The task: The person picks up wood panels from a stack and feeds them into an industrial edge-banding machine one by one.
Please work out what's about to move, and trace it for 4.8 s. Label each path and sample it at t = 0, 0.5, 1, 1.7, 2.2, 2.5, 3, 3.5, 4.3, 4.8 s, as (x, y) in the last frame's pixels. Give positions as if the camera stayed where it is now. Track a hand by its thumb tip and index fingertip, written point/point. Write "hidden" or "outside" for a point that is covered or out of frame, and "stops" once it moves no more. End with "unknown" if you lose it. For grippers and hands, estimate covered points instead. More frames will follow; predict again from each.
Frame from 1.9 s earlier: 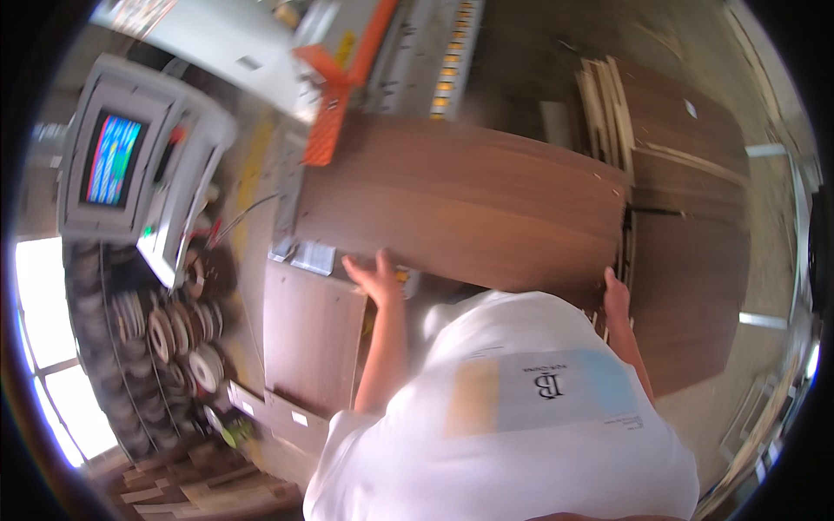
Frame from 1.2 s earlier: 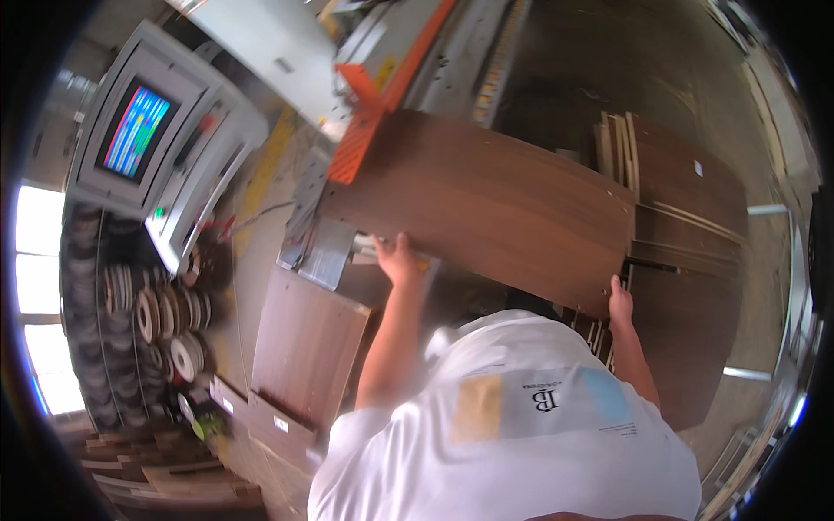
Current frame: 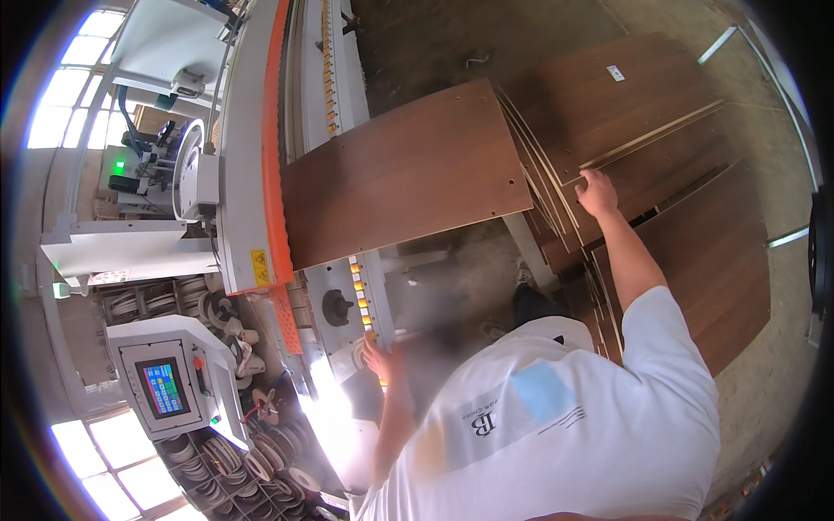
wide brown panel with notched corner: (612, 104) (607, 95) (620, 132) (578, 181) (496, 244) (468, 288) (440, 330) (416, 337) (420, 279) (438, 217)
left hand: (392, 345)/(366, 333) (449, 340)/(437, 333) (493, 283)/(492, 278) (440, 293)/(437, 295) (360, 352)/(368, 351) (357, 372)/(366, 373) (371, 374)/(350, 372) (392, 385)/(372, 382) (379, 339)/(359, 335) (374, 313)/(364, 305)
right hand: (580, 186)/(584, 175) (589, 179)/(586, 171) (561, 251)/(562, 246) (642, 225)/(642, 225) (651, 211)/(655, 216) (644, 216)/(646, 228) (648, 280)/(648, 284) (620, 322)/(620, 322) (606, 272)/(605, 281) (596, 232)/(589, 235)

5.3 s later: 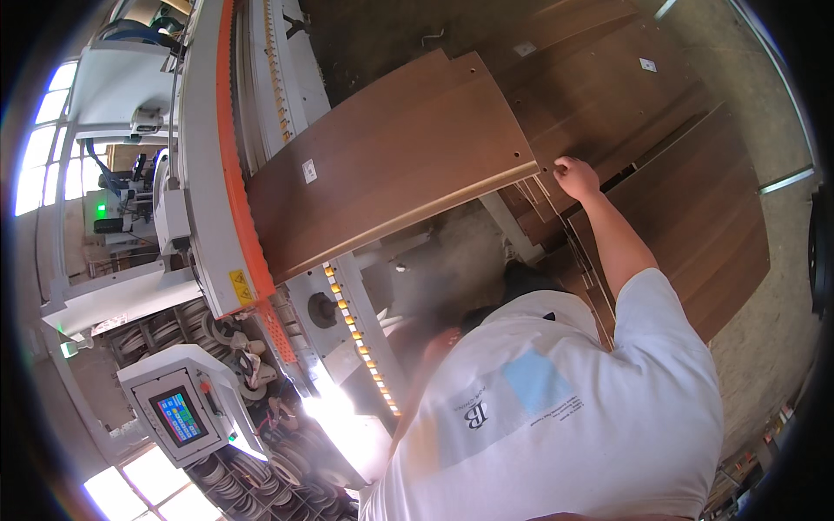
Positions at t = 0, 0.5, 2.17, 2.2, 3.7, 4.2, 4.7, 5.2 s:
medium brown panel with drilled holes: hidden hidden (477, 248) (476, 251) (413, 284) (404, 246) (385, 205) (359, 153)
left hand: (458, 340)/(459, 330) (450, 311)/(448, 303) (369, 349)/(379, 344) (364, 352)/(376, 347) (368, 365)/(352, 369) (351, 333)/(333, 337) (354, 305)/(350, 299) (477, 257)/(479, 249)
right hand: (557, 172)/(559, 165) (545, 174)/(549, 172) (594, 217)/(586, 220) (594, 216)/(585, 218) (563, 285)/(566, 293) (541, 247)/(546, 257) (517, 216)/(521, 223) (561, 260)/(562, 262)

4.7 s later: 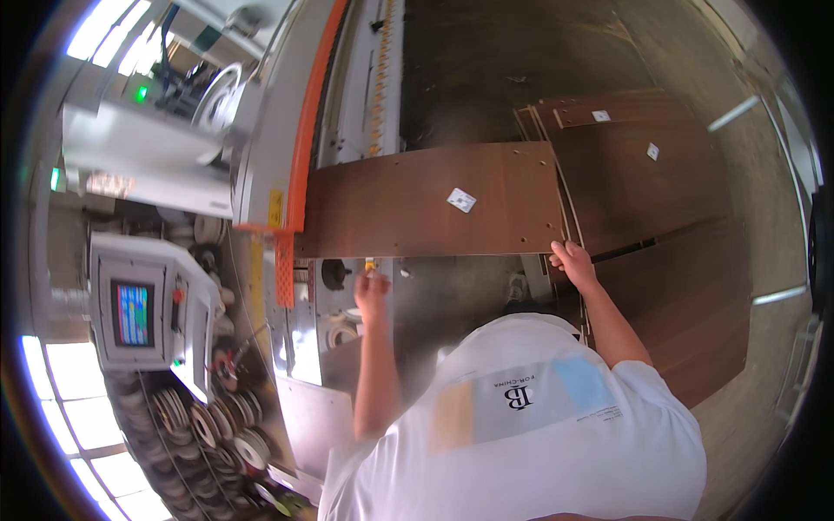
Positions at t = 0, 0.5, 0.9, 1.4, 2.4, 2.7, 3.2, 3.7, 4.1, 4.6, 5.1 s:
medium brown panel with drilled holes: (433, 201) (430, 146) (430, 146) (430, 146) (430, 146) (430, 146) hidden hidden hidden hidden hidden
narrow brown wood strip: (615, 115) (615, 115) (615, 115) (629, 114) (575, 263) (515, 320) (389, 438) (344, 510) (347, 500) (339, 503) (312, 495)
left hand: (377, 274)/(374, 268) (512, 269)/(513, 263) (579, 207)/(580, 196) (582, 139)/(574, 112) (494, 325)/(491, 300) (468, 384)/(461, 356) (418, 458)/(397, 450) (376, 511)/(364, 517) (365, 506)/(358, 507) (356, 503)/(347, 506) (447, 418)/(443, 408)
right hand: (557, 245)/(555, 254) (574, 302)/(573, 306) (560, 353)/(554, 353) (525, 380)/(520, 384) (585, 272)/(574, 276) (536, 292)/(532, 295) (435, 382)/(436, 381) (469, 392)/(470, 387) (496, 382)/(498, 377) (506, 378)/(509, 372) (519, 358)/(520, 356)

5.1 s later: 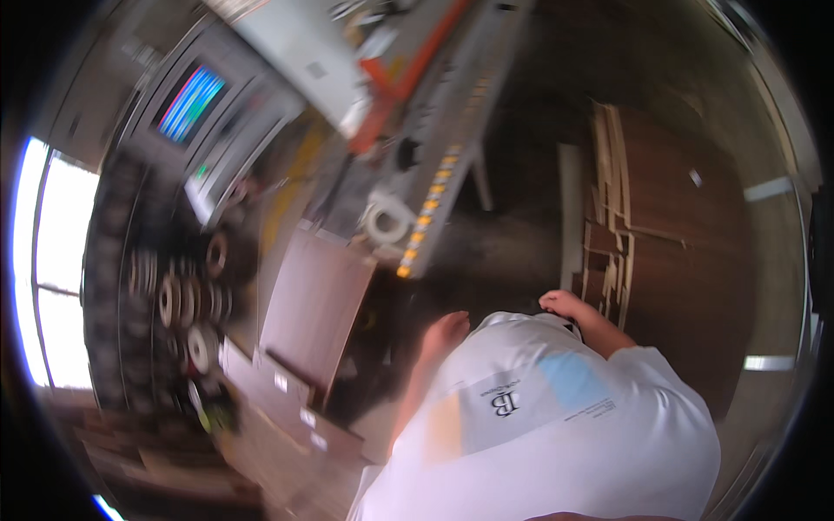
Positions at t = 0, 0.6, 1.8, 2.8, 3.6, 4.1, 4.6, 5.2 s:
air blow gun with hose: hidden hidden (227, 240) (556, 226) (641, 184) (683, 266) (629, 194) (559, 310)
left hand: (465, 326)/(463, 316) (383, 226)/(385, 223) (237, 234)/(232, 233) (553, 239)/(554, 228) (644, 189)/(639, 191) (671, 271)/(673, 268) (625, 205)/(622, 206) (558, 306)/(558, 302)
right hand: (542, 303)/(541, 304) (577, 330)/(576, 333) (553, 290)/(554, 295) (563, 376)/(558, 379) (553, 382)/(545, 382) (531, 380)/(523, 379) (541, 380)/(533, 381) (567, 378)/(560, 380)

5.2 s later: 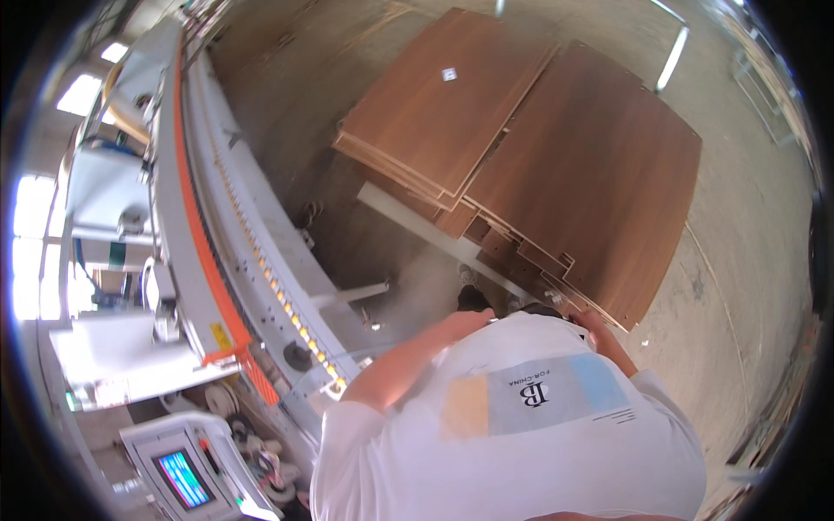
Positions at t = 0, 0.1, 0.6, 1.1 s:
air blow gun with hose: (490, 318) (487, 325) (406, 350) (340, 436)
left hand: (484, 320)/(483, 312) (482, 328)/(480, 320) (416, 358)/(406, 348) (344, 437)/(338, 433)
right hand: (568, 316)/(567, 322) (569, 325)/(570, 330) (543, 275)/(543, 284) (455, 279)/(465, 290)

